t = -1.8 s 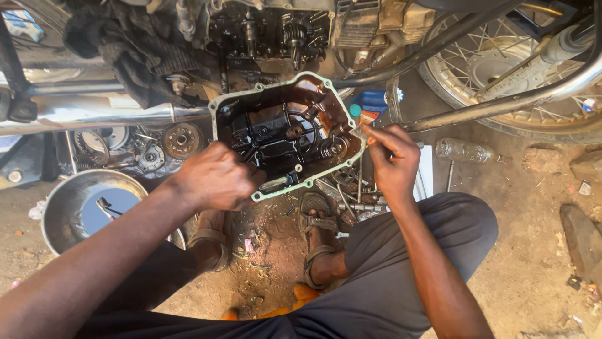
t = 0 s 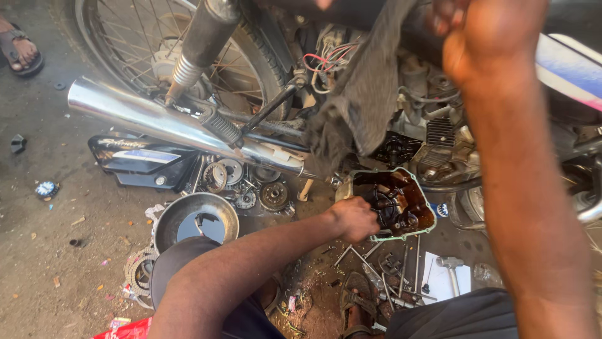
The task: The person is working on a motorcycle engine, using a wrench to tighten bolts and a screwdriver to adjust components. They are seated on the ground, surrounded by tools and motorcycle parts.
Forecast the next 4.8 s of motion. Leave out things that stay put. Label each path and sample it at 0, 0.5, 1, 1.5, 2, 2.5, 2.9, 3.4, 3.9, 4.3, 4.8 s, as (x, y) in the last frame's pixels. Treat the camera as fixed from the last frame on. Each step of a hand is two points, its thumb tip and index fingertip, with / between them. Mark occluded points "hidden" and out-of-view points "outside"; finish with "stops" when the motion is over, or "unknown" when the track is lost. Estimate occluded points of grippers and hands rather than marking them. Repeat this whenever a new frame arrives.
oily engine cover with green gasket: (390, 202) (389, 205) (386, 204) (379, 202) stops
small flat scraper blade: hidden hidden hidden (416, 230) (403, 239) (402, 239) (411, 233) (409, 234) (408, 237) (394, 247) (399, 245)
left hand: (359, 234)/(366, 229) (356, 231)/(360, 229) (356, 233)/(355, 231) (354, 242)/(348, 242) (369, 255)/(362, 251) (367, 257)/(366, 250) (371, 253)/(364, 247) (371, 251)/(365, 249) stops

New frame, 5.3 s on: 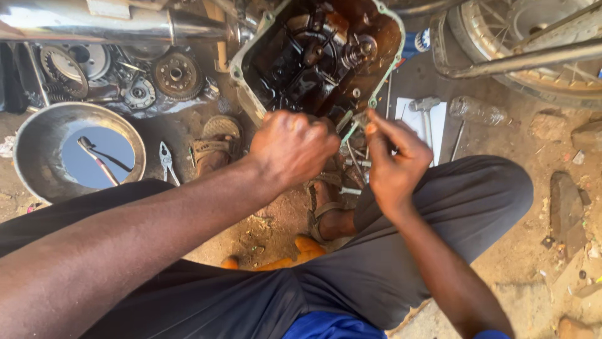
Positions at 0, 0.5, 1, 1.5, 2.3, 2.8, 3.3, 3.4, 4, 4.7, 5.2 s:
small flat scraper blade: (361, 120) (360, 126) (353, 130) (348, 136) (356, 129) (354, 131) (365, 120) (378, 101) (371, 95) (371, 97) (362, 114)
left hand: (319, 146)/(308, 143) (320, 145)/(313, 142) (321, 144)/(314, 144) (320, 143)/(313, 143) (321, 144)/(312, 142) (320, 142)/(311, 142) (316, 138)/(308, 141) (315, 140)/(308, 141) (311, 137)/(301, 142) (309, 144)/(302, 145) (315, 146)/(309, 145)
right hand: (366, 135)/(367, 116) (368, 133)/(369, 115) (364, 132)/(367, 113) (365, 138)/(364, 123) (365, 134)/(367, 116) (365, 136)/(367, 119) (380, 121)/(382, 104) (382, 116)/(385, 100) (380, 103)/(382, 88) (379, 103)/(381, 87) (373, 119)/(373, 104)

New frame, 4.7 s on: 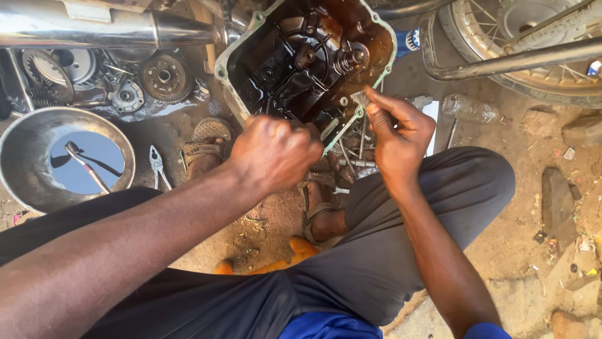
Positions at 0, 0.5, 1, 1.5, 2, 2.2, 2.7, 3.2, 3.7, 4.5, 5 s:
small flat scraper blade: (361, 99) (352, 116) (341, 118) (340, 122) (339, 124) (336, 127) (333, 127) (336, 122) (346, 112) (339, 127) (342, 127)
left hand: (300, 147)/(293, 148) (305, 149)/(300, 148) (308, 150)/(302, 148) (309, 149)/(301, 149) (308, 147)/(300, 148) (306, 146)/(299, 149) (299, 131)/(310, 93) (301, 129)/(315, 91) (300, 133)/(313, 91) (306, 136)/(299, 124) (304, 138)/(297, 128)
right hand: (369, 105)/(371, 88) (363, 121)/(363, 106) (352, 124)/(352, 105) (352, 128)/(353, 108) (350, 130)/(349, 110) (349, 130)/(348, 111) (343, 133)/(341, 115) (345, 135)/(341, 117) (356, 121)/(356, 101) (356, 142)/(345, 127) (359, 135)/(353, 130)

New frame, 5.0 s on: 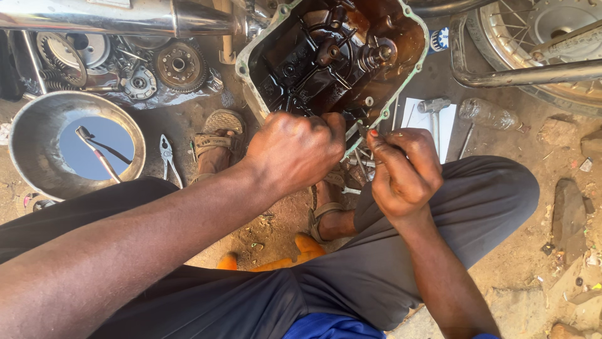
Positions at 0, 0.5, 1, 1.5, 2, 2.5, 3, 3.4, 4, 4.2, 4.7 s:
oily engine cover with green gasket: (332, 61) (331, 62) (331, 62) (330, 61) (326, 62) (327, 61) (328, 61) (326, 59) (326, 56) (321, 61) (308, 195)
small flat scraper blade: (364, 132) (365, 130) (365, 130) (379, 135) (385, 110) (391, 84) (381, 95) (385, 93) (425, 70) (444, 101) (483, 154)
left hand: (323, 139)/(315, 129) (323, 145)/(315, 132) (321, 148)/(312, 140) (318, 147)/(311, 136) (315, 152)/(302, 149) (316, 147)/(320, 127) (315, 148)/(317, 132) (318, 148)/(320, 132) (308, 145)/(294, 143) (281, 143)/(281, 133) (272, 265)/(275, 263)
right hand: (381, 140)/(376, 136) (378, 139)/(379, 142) (385, 146)/(378, 138) (387, 144)/(385, 141) (390, 138)/(387, 128) (393, 96)/(400, 81) (390, 101)/(395, 97) (390, 107)/(395, 104) (429, 79)/(439, 69) (447, 102)/(456, 91) (490, 148)/(496, 139)

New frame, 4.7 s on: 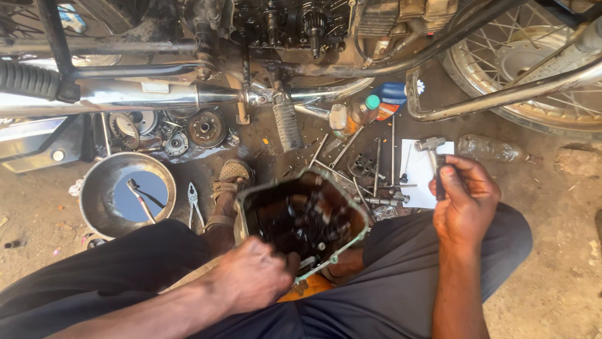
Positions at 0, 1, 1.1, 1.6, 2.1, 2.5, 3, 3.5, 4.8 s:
oily engine cover with green gasket: (303, 224) (266, 128) (264, 128) (305, 164) (391, 178) (409, 176) stops
small flat scraper blade: (440, 174) (426, 195) (425, 194) (471, 194) (506, 205) (486, 194) hidden hidden hidden
round metal bowl: (127, 195) (127, 195) (127, 195) (127, 195) (127, 195) (127, 195) (127, 195) (127, 195) (108, 190)
left hand: (268, 284)/(273, 284) (291, 147)/(290, 128) (287, 152)/(288, 133) (319, 191)/(312, 174) (381, 202)/(392, 194) (374, 187)/(395, 169) (309, 184)/(304, 179) (327, 167)/(362, 159) (140, 168)/(108, 96)
right hand: (445, 169)/(448, 161) (432, 191)/(430, 182) (432, 188)/(430, 179) (483, 189)/(479, 180) (521, 197)/(517, 187) (496, 189)/(495, 178) (379, 208)/(385, 204) (371, 194)/(372, 188) (169, 193)/(173, 194)

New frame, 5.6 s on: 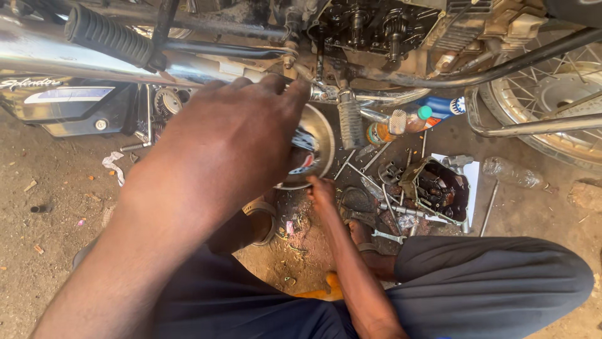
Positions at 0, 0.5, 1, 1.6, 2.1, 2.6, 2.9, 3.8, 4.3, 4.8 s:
round metal bowl: (303, 146) (325, 129) (331, 109) stops
left hand: (301, 149)/(294, 90) (314, 140)/(327, 84) (332, 184)/(328, 121) (374, 199)/(377, 155) (364, 171)/(372, 145) (365, 176)/(367, 163) (389, 167)/(402, 158) (399, 152)/(399, 146) (388, 166)/(399, 152) (382, 161)/(391, 143)
right hand: (305, 174)/(306, 176) (329, 134)/(329, 138) (345, 143)/(345, 140) (410, 202)/(412, 199) (411, 190)/(413, 185) (427, 106)/(426, 82) (424, 67)/(423, 48) (410, 65)/(410, 56) (429, 67)/(429, 62) (485, 113)/(482, 108)

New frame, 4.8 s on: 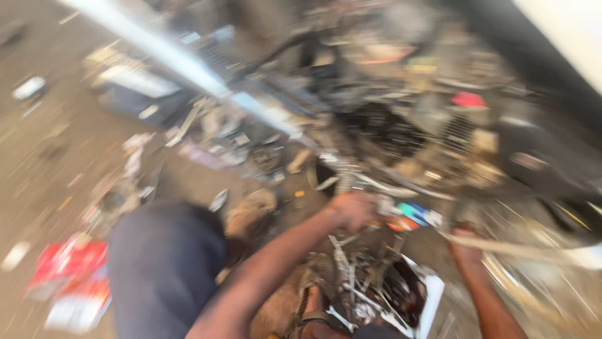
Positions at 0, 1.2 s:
left hand: (361, 231)/(374, 220) (454, 237)/(458, 239)
right hand: (453, 228)/(452, 224) (453, 233)/(464, 213)

